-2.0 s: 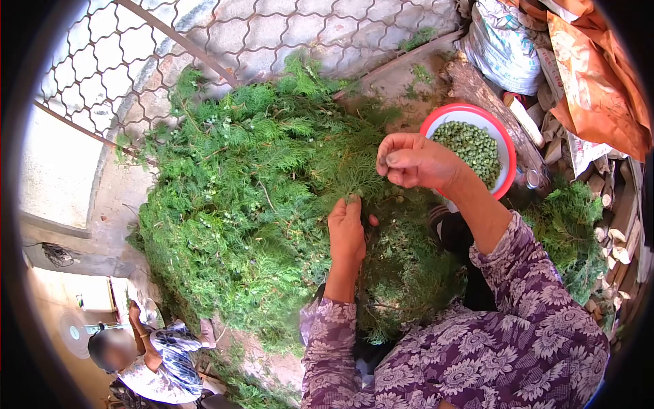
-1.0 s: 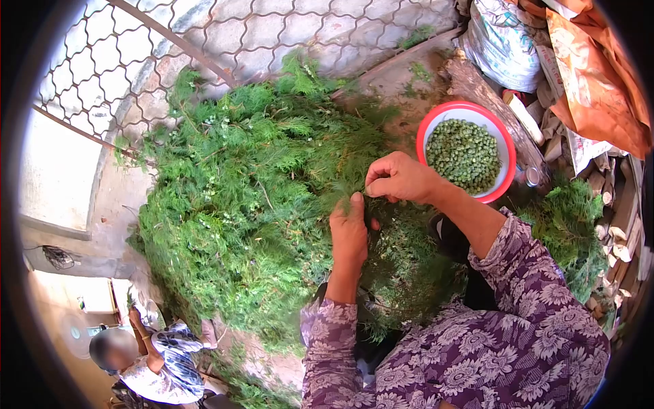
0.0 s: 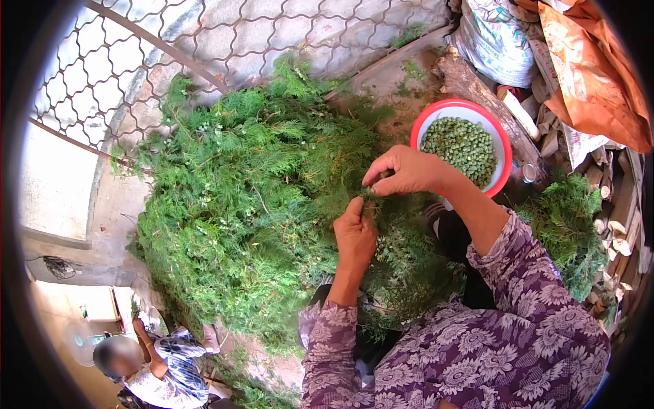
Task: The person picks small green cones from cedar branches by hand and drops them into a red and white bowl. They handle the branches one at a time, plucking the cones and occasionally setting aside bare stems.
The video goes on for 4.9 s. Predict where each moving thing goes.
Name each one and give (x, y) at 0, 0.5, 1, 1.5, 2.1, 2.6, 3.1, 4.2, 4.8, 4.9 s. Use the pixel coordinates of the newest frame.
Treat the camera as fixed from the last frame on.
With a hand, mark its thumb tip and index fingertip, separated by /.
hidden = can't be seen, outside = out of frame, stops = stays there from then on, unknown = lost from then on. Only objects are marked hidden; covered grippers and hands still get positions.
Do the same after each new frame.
green cedar branch: (368, 202) (369, 201) (369, 198) (366, 196) (368, 195) (351, 204) (352, 208) (367, 225) (355, 211) (355, 211)
left hand: (371, 206)/(373, 203) (367, 205)/(369, 198) (359, 202)/(358, 203) (358, 199)/(357, 189) (356, 197)/(356, 192) (291, 206)/(299, 212) (304, 199)/(316, 198) (345, 192)/(341, 189) (294, 196)/(316, 219) (280, 201)/(306, 227)
right hand: (378, 190)/(369, 182) (375, 198)/(369, 185) (447, 118)/(447, 103) (373, 192)/(361, 187) (376, 179)/(375, 174) (438, 118)/(444, 103) (396, 157)/(398, 140) (357, 209)/(363, 199) (404, 136)/(404, 136) (424, 125)/(429, 117)

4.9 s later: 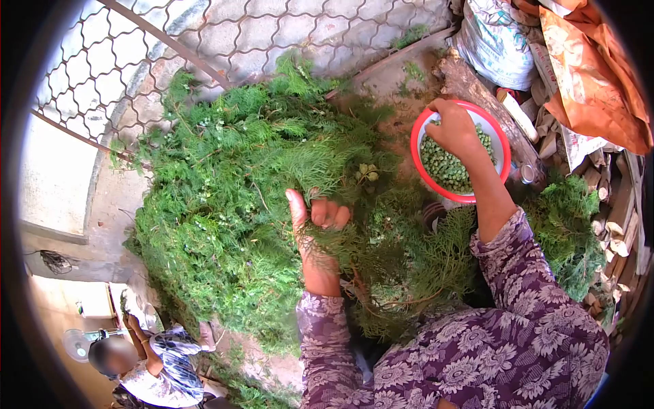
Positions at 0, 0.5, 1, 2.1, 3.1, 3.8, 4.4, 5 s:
green cedar branch: (358, 204) (349, 203) (352, 198) (372, 168) (382, 194) (379, 203) (369, 195) (370, 195)
left hand: (283, 193)/(309, 219) (268, 206)/(297, 229) (271, 198)/(293, 213) (346, 201)/(342, 190) (348, 189)/(358, 184) (346, 196)/(365, 190) (336, 196)/(354, 190) (333, 198)/(349, 190)
right hand: (426, 123)/(431, 115) (379, 188)/(370, 162) (386, 177)/(379, 158) (389, 160)/(386, 155) (395, 161)/(395, 161) (385, 142)/(379, 139) (381, 181)/(381, 175) (382, 188)/(377, 183)

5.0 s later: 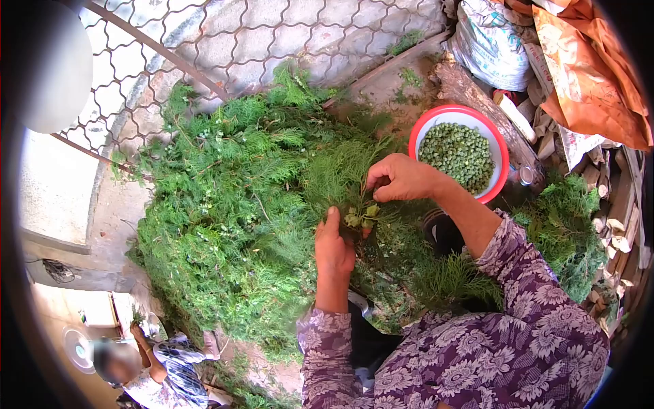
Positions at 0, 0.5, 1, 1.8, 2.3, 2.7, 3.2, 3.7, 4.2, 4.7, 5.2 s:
left hand: (331, 208)/(347, 201) (331, 206)/(346, 199) (325, 210)/(341, 205) (343, 206)/(350, 206) (350, 209)/(358, 209) (351, 206)/(357, 207) (350, 206)/(358, 204) (351, 205)/(358, 205) (347, 205)/(356, 206) (338, 204)/(352, 202) (332, 204)/(350, 201)
right hand: (379, 197)/(374, 193) (373, 176)/(368, 173) (399, 127)/(395, 122) (376, 193)/(364, 179) (383, 200)/(379, 188) (384, 202)/(382, 190) (383, 204)/(376, 189) (374, 195)/(385, 194) (380, 151)/(376, 161) (421, 133)/(421, 122) (380, 206)/(374, 200)

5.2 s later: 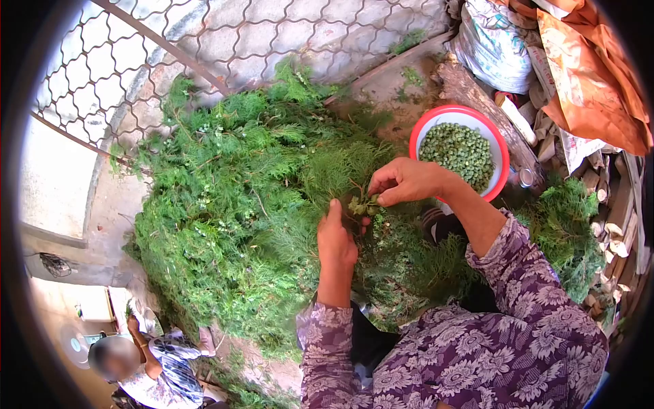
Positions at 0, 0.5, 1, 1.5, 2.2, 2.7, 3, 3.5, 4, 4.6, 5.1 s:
green cedar branch: (360, 199) (359, 199) (351, 201) (350, 197) (350, 195) (345, 197) (352, 190) (354, 187) (352, 194) (355, 188) (352, 196)
left hand: (333, 201)/(351, 198) (338, 200)/(352, 196) (326, 206)/(343, 203) (326, 201)/(345, 197) (353, 208)/(345, 202) (336, 205)/(331, 202) (352, 203)/(341, 197) (352, 201)/(342, 195) (348, 203)/(338, 199) (365, 203)/(345, 196) (355, 205)/(339, 199)
right hand: (382, 204)/(376, 198) (383, 185)/(385, 175) (383, 161)/(375, 157) (365, 203)/(369, 189) (373, 223)/(384, 225) (382, 198)/(373, 197) (366, 221)/(364, 201) (368, 207)/(368, 195) (382, 163)/(373, 167) (367, 199)/(376, 188) (368, 181)/(362, 181)

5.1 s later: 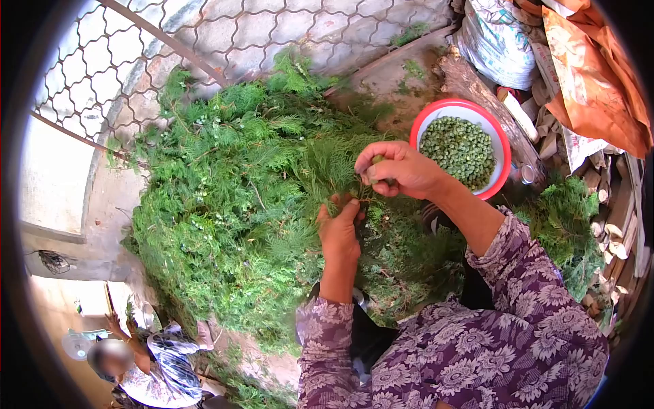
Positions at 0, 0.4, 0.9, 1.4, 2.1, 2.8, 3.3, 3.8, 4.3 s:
green cedar branch: (352, 189) (356, 187) (359, 180) (358, 174) (359, 188) (358, 189) (363, 190) (354, 190) (366, 181)
left hand: (355, 199)/(339, 193) (370, 199)/(359, 196) (372, 197)/(359, 188) (322, 187)/(318, 187) (311, 192)/(327, 183) (333, 192)/(330, 192) (349, 194)/(342, 194) (328, 194)/(322, 193) (349, 196)/(339, 191)
right hand: (369, 174)/(363, 175) (375, 198)/(375, 189) (375, 198)/(373, 188) (457, 107)/(459, 98) (391, 184)/(387, 178) (361, 206)/(362, 189) (375, 208)/(371, 195) (429, 135)/(433, 124) (401, 150)/(387, 134)

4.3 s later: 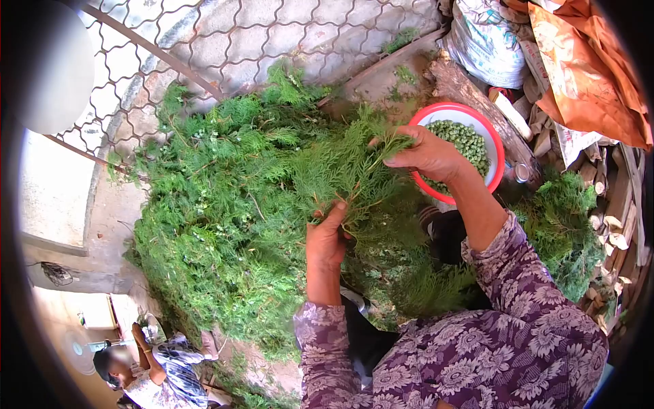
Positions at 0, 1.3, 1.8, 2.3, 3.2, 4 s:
green cedar branch: (358, 189) (350, 192) (336, 188) (324, 192) (319, 195) (304, 181)
left hand: (342, 204)/(333, 199) (345, 228)/(341, 205) (298, 205)/(309, 193) (277, 208)/(290, 194) (279, 209)/(292, 190) (303, 205)/(304, 191)
right hand: (387, 159)/(374, 144) (390, 130)/(381, 130) (395, 124)/(388, 129) (390, 129)/(384, 135) (380, 142)/(377, 148) (356, 217)/(334, 176)

